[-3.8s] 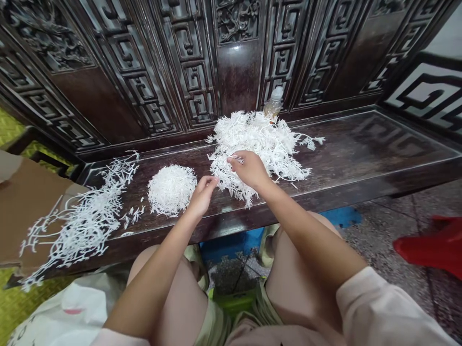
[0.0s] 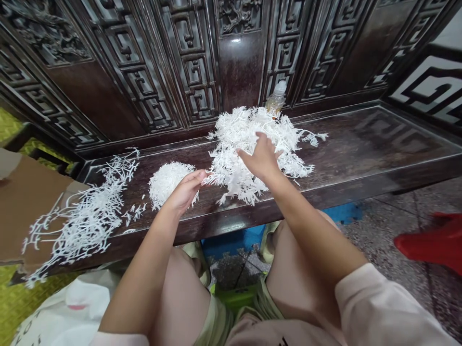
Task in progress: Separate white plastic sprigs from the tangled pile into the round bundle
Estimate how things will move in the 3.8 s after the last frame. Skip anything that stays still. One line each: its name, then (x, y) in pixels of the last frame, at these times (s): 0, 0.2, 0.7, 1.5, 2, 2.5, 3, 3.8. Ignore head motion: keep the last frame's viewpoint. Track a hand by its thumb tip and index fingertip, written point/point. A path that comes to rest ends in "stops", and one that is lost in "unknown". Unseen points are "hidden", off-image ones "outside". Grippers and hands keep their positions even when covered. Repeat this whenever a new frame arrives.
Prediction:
white plastic branch with sprigs: (231, 183) (230, 191) (227, 198) (229, 197) (230, 197) (230, 196) (226, 196) (234, 196)
left hand: (206, 173)/(211, 175) (205, 173)/(210, 177) (199, 165)/(209, 169) (215, 177)/(214, 170) (214, 174)/(216, 181) (210, 170)/(210, 174) (205, 169)/(209, 175) (214, 175)/(215, 182)
right hand: (236, 149)/(247, 137) (224, 158)/(223, 154) (214, 172)/(219, 177) (214, 175)/(216, 178) (216, 176)/(221, 181) (214, 172)/(221, 177) (213, 169)/(219, 176) (220, 173)/(226, 179)

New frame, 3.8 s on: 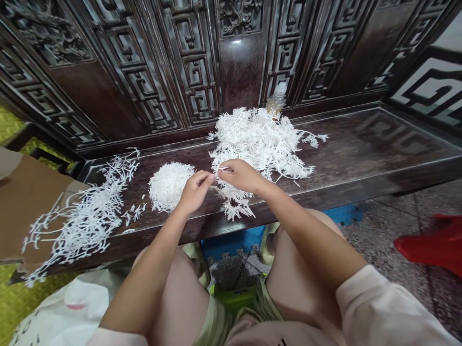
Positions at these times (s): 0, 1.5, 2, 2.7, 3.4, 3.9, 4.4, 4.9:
white plastic branch with sprigs: (234, 197) (237, 203) (239, 200) (247, 181) (236, 199) (239, 197) (237, 197) (234, 196)
left hand: (214, 176)/(215, 183) (210, 174)/(215, 179) (220, 182)/(221, 190) (201, 181)/(198, 188) (219, 178)/(219, 177) (219, 178)/(219, 186) (178, 173)/(182, 176) (196, 171)/(200, 172)
right hand: (221, 173)/(226, 179) (223, 179)/(232, 184) (224, 180)/(228, 184) (241, 157)/(246, 164) (219, 176)/(226, 183) (224, 174)/(229, 179) (226, 169)/(228, 175) (221, 174)/(222, 175)

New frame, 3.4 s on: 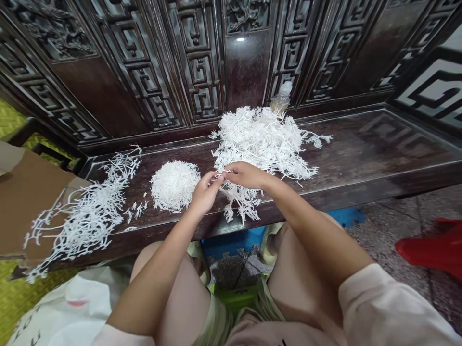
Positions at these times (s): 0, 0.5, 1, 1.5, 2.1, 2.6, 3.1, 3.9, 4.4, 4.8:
left hand: (223, 177)/(223, 177) (223, 177)/(223, 185) (181, 171)/(184, 174) (199, 169)/(203, 170) (220, 175)/(215, 185) (197, 172)/(196, 179) (198, 172)/(197, 169) (220, 184)/(217, 192) (220, 176)/(221, 186) (213, 177)/(209, 186)
right hand: (224, 175)/(230, 182) (228, 173)/(233, 178) (230, 169)/(231, 174) (225, 174)/(226, 175) (221, 176)/(223, 179) (227, 167)/(232, 172) (221, 175)/(224, 178) (221, 178)/(223, 183) (218, 174)/(224, 183) (235, 157)/(235, 164)

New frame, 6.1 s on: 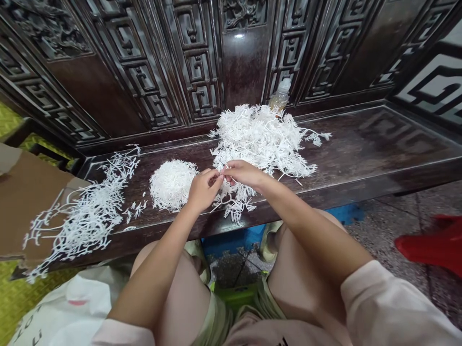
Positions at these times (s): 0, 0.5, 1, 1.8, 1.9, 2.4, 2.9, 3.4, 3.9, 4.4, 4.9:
white plastic branch with sprigs: (236, 197) (245, 176) (234, 189) (234, 190) (234, 190) (233, 189) (227, 184) stops
left hand: (223, 177)/(223, 181) (204, 178)/(206, 183) (196, 170)/(198, 170) (228, 181)/(225, 192) (228, 181)/(226, 192) (228, 183)/(227, 192) (192, 168)/(195, 177) (209, 173)/(209, 176) (223, 183)/(220, 191) (223, 179)/(226, 184) (220, 183)/(215, 190)
right hand: (222, 172)/(225, 176) (244, 148)/(246, 152) (230, 161)/(229, 164) (223, 166)/(223, 170) (224, 164)/(224, 168) (226, 158)/(226, 164) (228, 157)/(228, 161) (225, 159)/(224, 163) (219, 164)/(221, 166) (221, 163)/(221, 167) (230, 161)/(232, 161)

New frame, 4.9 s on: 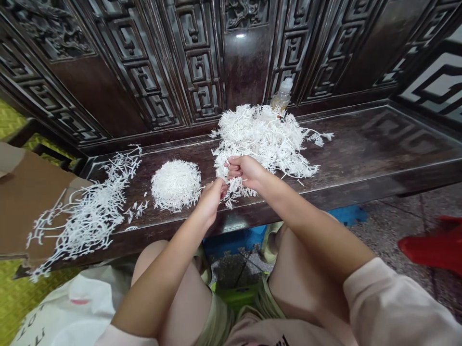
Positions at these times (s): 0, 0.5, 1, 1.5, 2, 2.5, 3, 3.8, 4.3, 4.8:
white plastic branch with sprigs: (231, 185) (231, 177) (232, 186) (236, 174) (228, 181) (227, 181) (229, 178) (225, 175) (240, 169) (229, 178)
left hand: (222, 183)/(217, 190) (214, 180)/(216, 181) (233, 181)/(233, 188) (232, 187)/(231, 194) (222, 181)/(223, 183) (235, 186)/(236, 193) (229, 183)/(231, 188) (228, 185)/(225, 192) (219, 190)/(218, 195) (201, 175)/(201, 178)
right hand: (232, 161)/(234, 161) (235, 158)/(237, 159) (226, 163)/(228, 167) (245, 146)/(246, 148) (226, 161)/(229, 164) (227, 162)/(230, 165) (235, 156)/(237, 159) (235, 157)/(238, 158) (250, 143)/(252, 145) (239, 153)/(239, 155)

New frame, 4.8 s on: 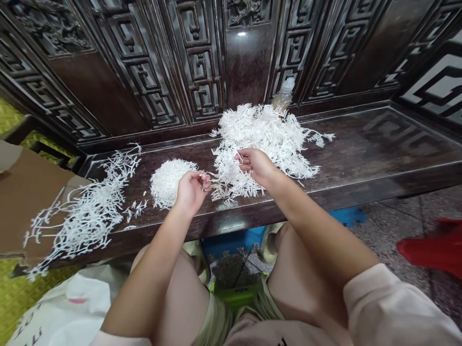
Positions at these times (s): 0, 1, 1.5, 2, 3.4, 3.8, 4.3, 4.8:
white plastic branch with sprigs: (230, 179) (231, 179) (227, 180) (228, 178) (228, 180) (226, 181) (243, 171) (220, 189)
left hand: (201, 175)/(201, 178) (226, 180)/(228, 185) (238, 190)/(237, 195) (230, 186)/(229, 194) (236, 186)/(239, 197) (236, 193)/(237, 200) (242, 205)/(240, 214) (177, 174)/(178, 173)
right hand: (239, 153)/(240, 155) (233, 157)/(234, 160) (228, 161)/(229, 165) (235, 156)/(237, 159) (232, 159)/(232, 163) (230, 161)/(231, 164) (251, 143)/(250, 147) (227, 166)/(230, 170)

